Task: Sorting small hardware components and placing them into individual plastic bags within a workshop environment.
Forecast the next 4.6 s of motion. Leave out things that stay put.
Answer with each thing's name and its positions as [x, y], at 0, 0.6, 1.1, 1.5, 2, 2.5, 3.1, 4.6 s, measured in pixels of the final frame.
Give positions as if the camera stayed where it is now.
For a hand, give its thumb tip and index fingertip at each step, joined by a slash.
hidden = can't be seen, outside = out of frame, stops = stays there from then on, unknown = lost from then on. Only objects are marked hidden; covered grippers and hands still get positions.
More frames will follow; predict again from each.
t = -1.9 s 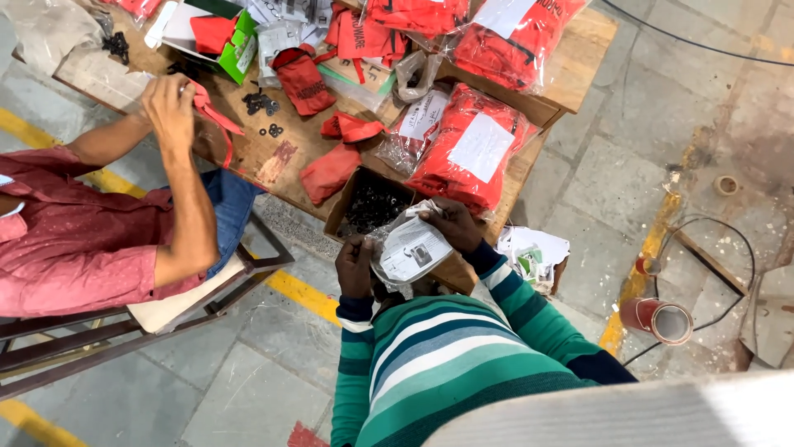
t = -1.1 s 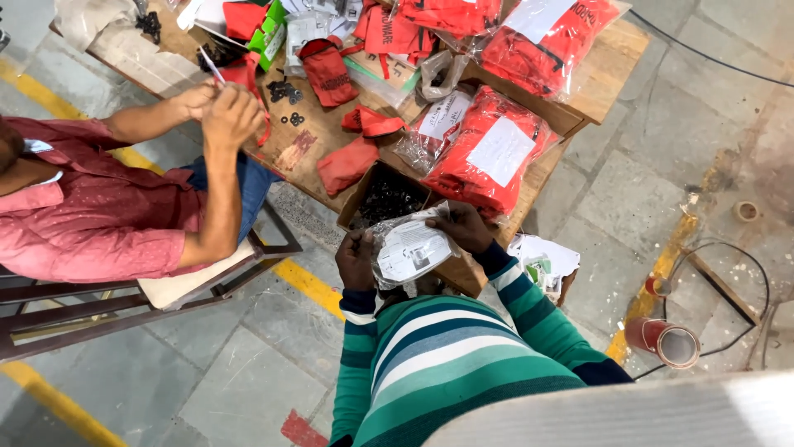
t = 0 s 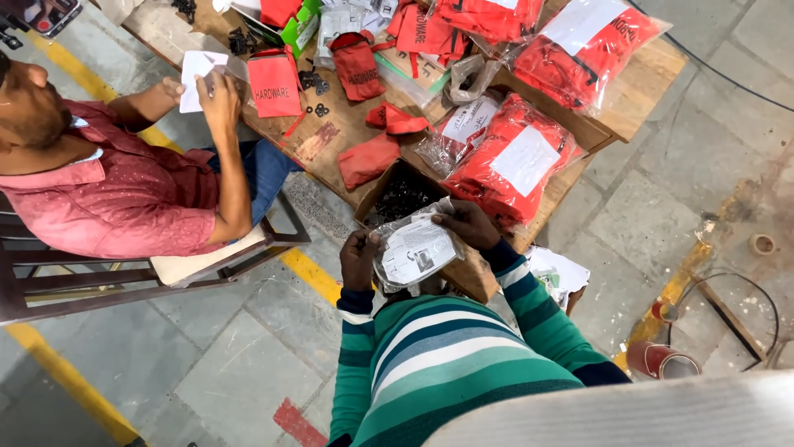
right hand: [436, 219]/[434, 220] [432, 219]/[430, 217] [429, 222]/[426, 221] [429, 222]/[427, 222] [433, 221]/[428, 221] [431, 221]/[428, 222] [431, 221]/[427, 222] [422, 224]/[417, 221]

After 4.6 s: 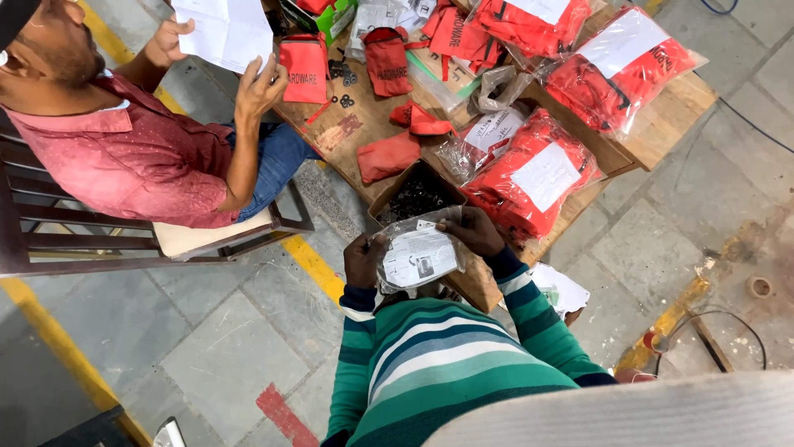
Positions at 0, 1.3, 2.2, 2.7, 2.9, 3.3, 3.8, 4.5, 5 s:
clear plastic bag with printed sheet: [418, 253] [390, 28] stops
red zippered hardware pouch: [388, 156] [388, 156] [388, 156] [388, 156] [388, 156] [393, 156] [368, 144] [422, 188] [472, 222]
left hand: [382, 237]/[382, 245] [309, 226]/[316, 226] [391, 252]/[375, 231] [392, 256]/[377, 238] [369, 232]/[360, 225] [380, 178]/[375, 153] [357, 157]/[361, 154] [398, 195]/[413, 193] [443, 220]/[453, 223]
right hand: [440, 226]/[435, 223] [426, 55]/[433, 52] [408, 218]/[399, 191] [417, 218]/[415, 207] [418, 214]/[416, 191] [452, 240]/[457, 223] [461, 238]/[467, 223] [442, 169]/[451, 140] [502, 218]/[516, 189]

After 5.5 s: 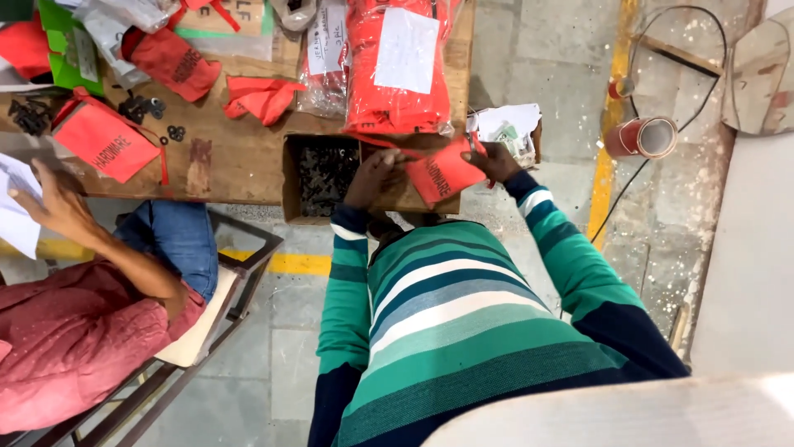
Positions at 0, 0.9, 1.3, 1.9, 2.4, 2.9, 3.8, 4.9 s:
red zippered hardware pouch: [444, 171] [430, 175] [409, 179] [404, 172] [408, 173] [379, 185] [358, 178] [376, 185]
left hand: [385, 156]/[399, 152] [383, 183]/[391, 178] [372, 184]/[380, 179] [356, 211]/[360, 211] [339, 219]/[317, 216] [342, 210]/[315, 198] [356, 204]/[355, 199] [376, 220]/[371, 218]
right hand: [464, 156]/[466, 160] [442, 162]/[445, 156] [441, 185]/[425, 175] [435, 178]/[417, 175] [423, 170]/[407, 158] [393, 184]/[373, 173] [361, 201]/[361, 195] [399, 160]/[397, 155]

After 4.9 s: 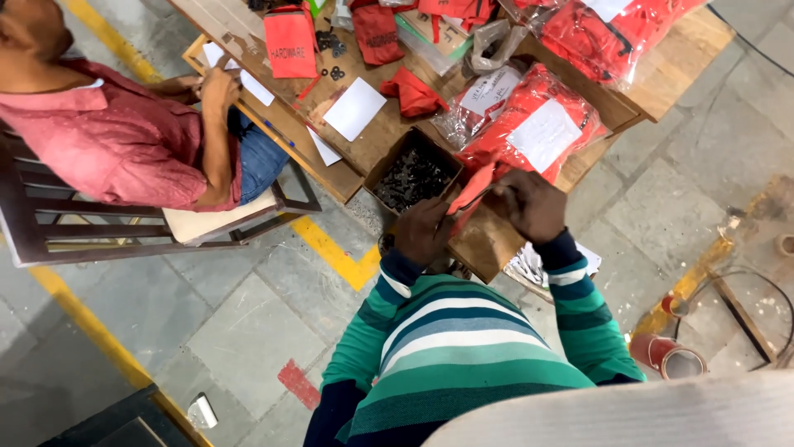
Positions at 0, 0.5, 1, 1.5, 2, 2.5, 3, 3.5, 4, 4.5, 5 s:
red zippered hardware pouch: [471, 192] [467, 191] [459, 187] [456, 199] [457, 200] [459, 201] [464, 202] [473, 207] [470, 186] [459, 195] [459, 212]
folded white paper sheet: hidden hidden hidden [451, 214] [453, 215] [455, 214] [466, 206] [512, 197] [505, 186] [477, 188] [473, 189]
left hand: [456, 214]/[451, 211] [450, 211]/[454, 211] [457, 213]/[440, 200] [434, 206]/[427, 216] [439, 209]/[438, 214] [446, 212]/[443, 219] [456, 209]/[452, 218] [461, 212]/[457, 215] [445, 183]/[441, 171] [448, 184]/[452, 165] [440, 187]/[445, 169]
right hand: [502, 187]/[503, 184] [471, 195]/[483, 182] [461, 214]/[464, 193] [470, 210]/[472, 192] [469, 211]/[465, 204] [466, 217]/[470, 212] [470, 216]/[474, 217] [534, 197]/[536, 196] [537, 188]/[536, 188] [506, 184]/[489, 180] [502, 184]/[487, 179]

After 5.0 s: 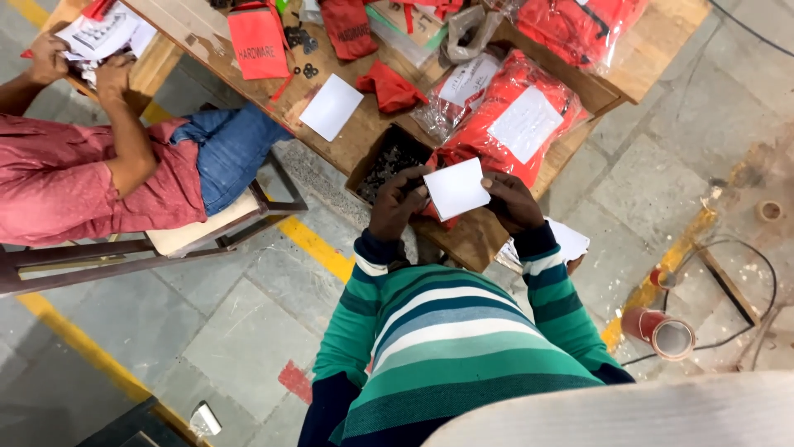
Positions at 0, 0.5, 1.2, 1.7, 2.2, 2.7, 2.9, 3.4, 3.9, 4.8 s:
folded white paper sheet: [457, 189] [449, 192] [451, 195] [445, 190] [426, 178] [427, 174] [426, 174] [425, 176] [422, 165] [423, 145]
left hand: [423, 189]/[427, 171] [416, 196]/[420, 179] [420, 203]/[417, 187] [413, 194]/[410, 190] [401, 188]/[399, 196] [401, 185]/[404, 186] [400, 185]/[407, 181] [399, 187]/[404, 181] [394, 181]/[400, 176] [435, 190]/[428, 171]
right hand: [486, 181]/[471, 176] [480, 182]/[467, 178] [483, 177]/[472, 180] [470, 184]/[457, 174] [457, 192]/[449, 189] [460, 184]/[447, 177] [456, 183]/[444, 175] [454, 185]/[442, 181] [448, 187]/[445, 195] [435, 197]/[435, 180]

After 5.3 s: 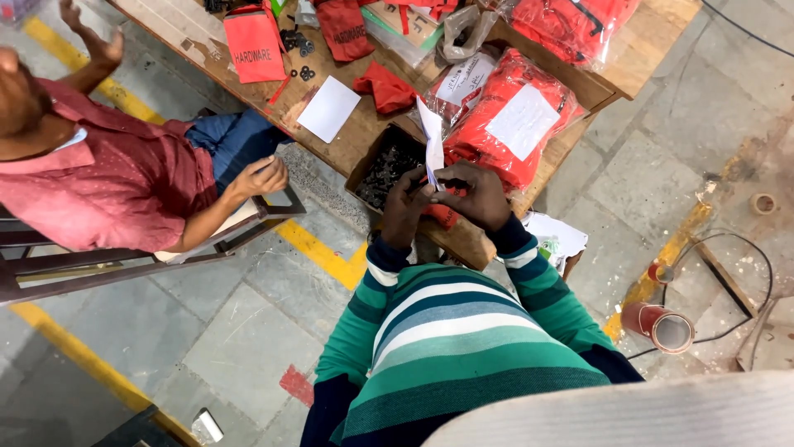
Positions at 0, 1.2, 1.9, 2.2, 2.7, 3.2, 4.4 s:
folded white paper sheet: [432, 142] [434, 146] [441, 182] [424, 178] [417, 180] [410, 182] [420, 171]
left hand: [428, 187]/[428, 168] [387, 185]/[401, 179] [392, 184]/[384, 167] [380, 185]/[380, 170] [382, 181]/[395, 173] [380, 183]/[387, 168] [393, 177]/[396, 169]
right hand: [435, 199]/[438, 176] [479, 170]/[476, 150] [476, 171]/[475, 156] [462, 172]/[460, 157] [455, 175]/[453, 161] [451, 181]/[448, 166] [464, 174]/[455, 180]

